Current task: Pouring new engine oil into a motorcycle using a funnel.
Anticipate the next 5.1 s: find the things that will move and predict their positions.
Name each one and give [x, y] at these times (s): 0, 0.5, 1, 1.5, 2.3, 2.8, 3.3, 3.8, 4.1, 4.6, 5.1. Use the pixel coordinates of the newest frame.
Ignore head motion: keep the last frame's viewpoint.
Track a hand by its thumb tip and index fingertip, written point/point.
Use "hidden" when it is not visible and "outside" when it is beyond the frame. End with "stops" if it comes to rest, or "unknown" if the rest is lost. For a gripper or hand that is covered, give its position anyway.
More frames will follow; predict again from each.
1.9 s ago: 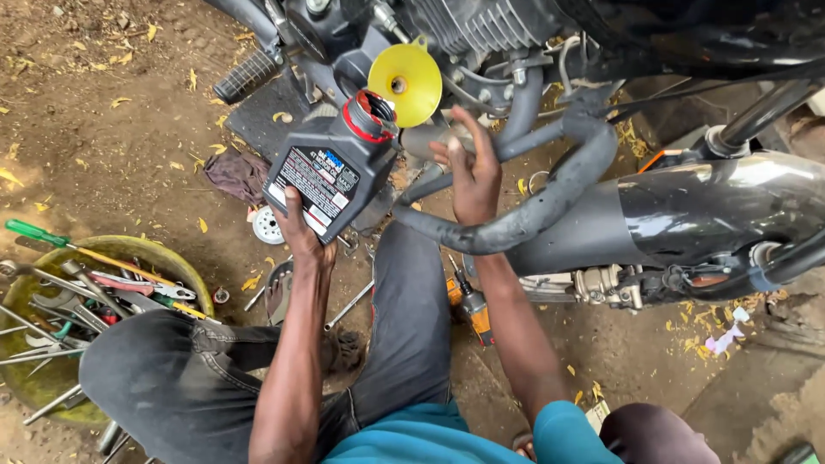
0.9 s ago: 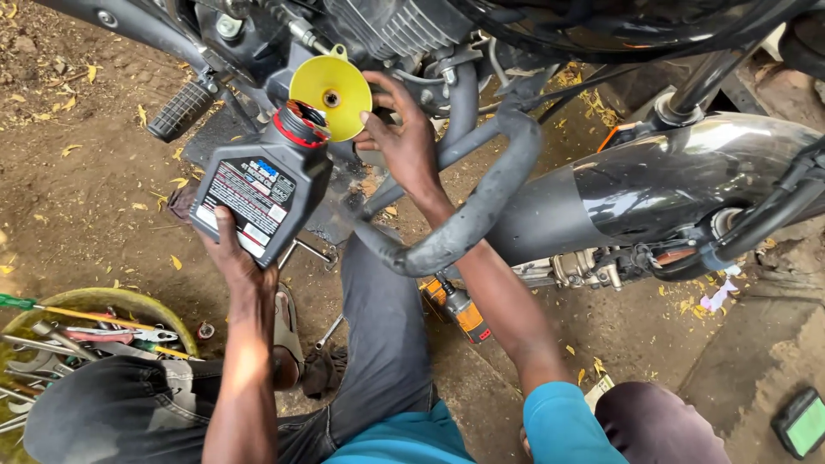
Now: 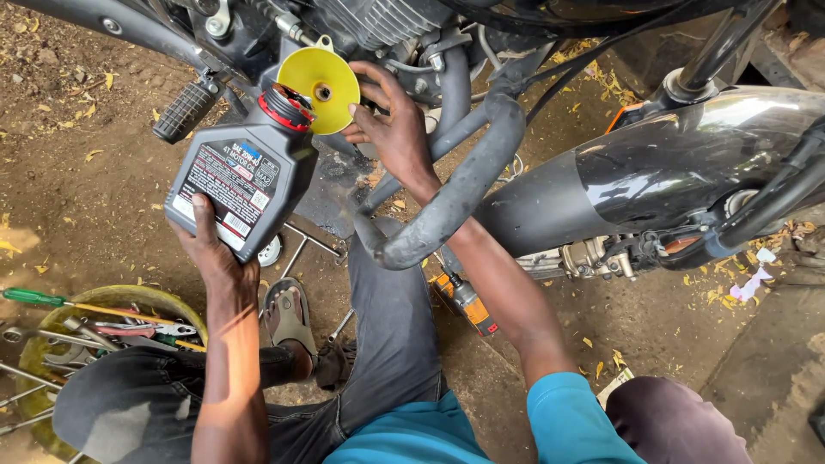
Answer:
grey engine oil bottle with red neck ring: [242, 178] [238, 170] [235, 166] [229, 163] [223, 161] [224, 159] [223, 158] [225, 149] [222, 151] [221, 151] [225, 146]
left hand: [198, 199]/[182, 189] [196, 187]/[171, 184] [192, 180]/[163, 178] [187, 177]/[162, 174] [180, 175]/[154, 173] [182, 174]/[149, 176] [178, 172]/[144, 174] [186, 164]/[142, 186] [181, 161]/[138, 177] [181, 163]/[144, 171] [186, 161]/[138, 179]
right hand: [354, 108]/[355, 65] [355, 104]/[359, 60] [352, 101]/[355, 58] [349, 98]/[352, 53] [339, 92]/[340, 47] [339, 92]/[340, 46] [337, 92]/[338, 46] [340, 85]/[341, 40] stops

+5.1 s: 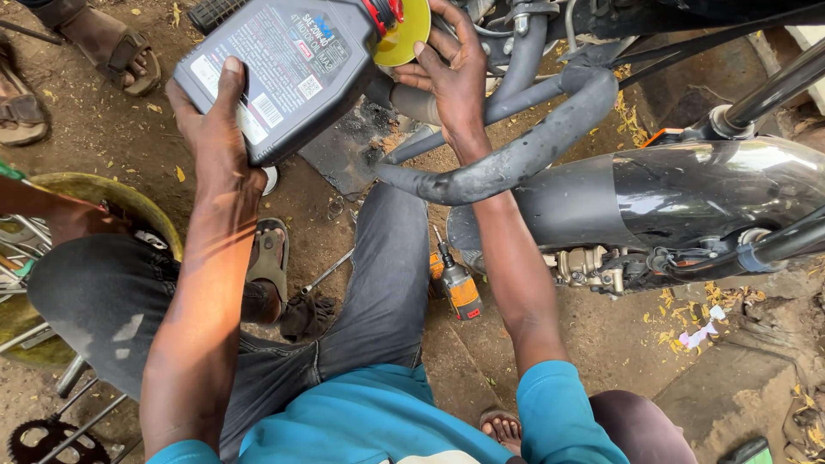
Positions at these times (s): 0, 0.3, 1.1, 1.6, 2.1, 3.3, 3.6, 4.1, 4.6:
left hand: [237, 72]/[172, 77] [236, 71]/[181, 69] [234, 68]/[174, 72] [235, 63]/[196, 57] [234, 65]/[195, 58] [232, 64]/[205, 60] [232, 62]/[203, 57] [233, 65]/[183, 65] [231, 63]/[198, 57]

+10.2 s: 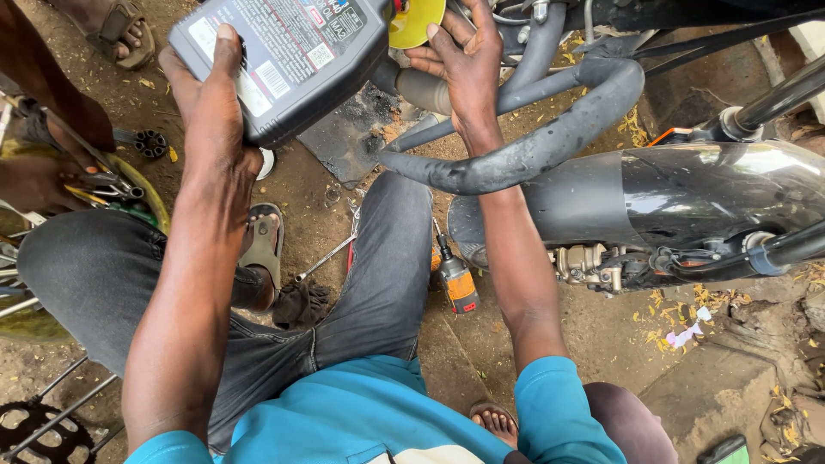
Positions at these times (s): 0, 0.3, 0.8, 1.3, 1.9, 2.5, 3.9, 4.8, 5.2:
left hand: [223, 38]/[198, 31] [223, 36]/[200, 31] [221, 37]/[199, 31] [222, 38]/[194, 31] [226, 44]/[200, 37] [221, 44]/[182, 38] [215, 48]/[171, 48] [223, 40]/[174, 43] [224, 40]/[182, 37]

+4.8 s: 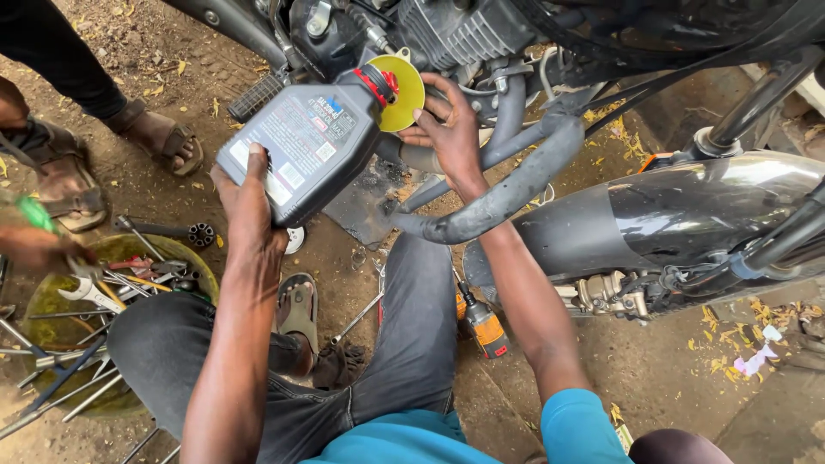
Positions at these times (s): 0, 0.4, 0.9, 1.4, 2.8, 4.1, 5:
grey engine oil bottle with red neck ring: [300, 147] [300, 147] [296, 147] [295, 146] [287, 147] [283, 147] [279, 146]
left hand: [256, 150]/[221, 157] [256, 151]/[226, 151] [254, 153]/[226, 151] [250, 151]/[225, 150] [243, 157]/[215, 153] [238, 153]/[193, 153] [235, 151]/[211, 149]

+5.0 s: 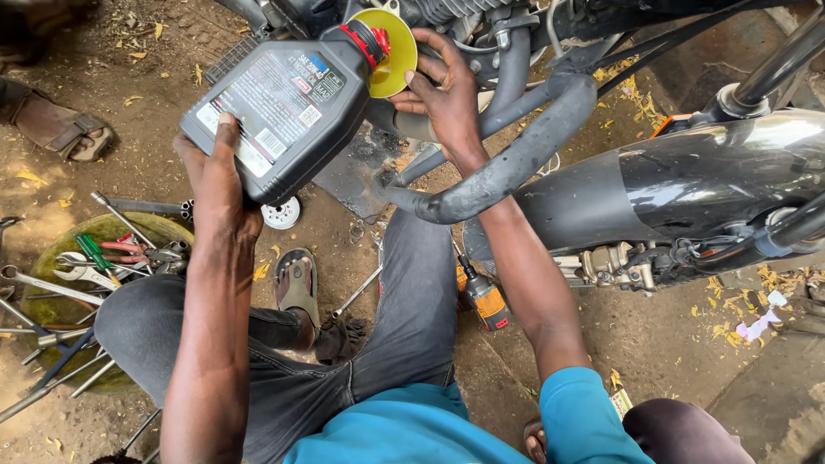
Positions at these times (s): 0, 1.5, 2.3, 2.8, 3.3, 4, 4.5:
grey engine oil bottle with red neck ring: [275, 115] [273, 114] [275, 121] [270, 126] [281, 137] [276, 130] [275, 132]
left hand: [227, 120]/[204, 117] [222, 118]/[198, 117] [225, 128]/[200, 124] [221, 134]/[187, 128] [229, 144]/[209, 132] [224, 130]/[207, 118] [220, 134]/[204, 123]
right hand: [408, 74]/[417, 30] [408, 72]/[416, 28] [404, 77]/[411, 34] [410, 77]/[419, 35] [419, 86]/[430, 45] [415, 82]/[428, 41] [410, 80]/[422, 39]

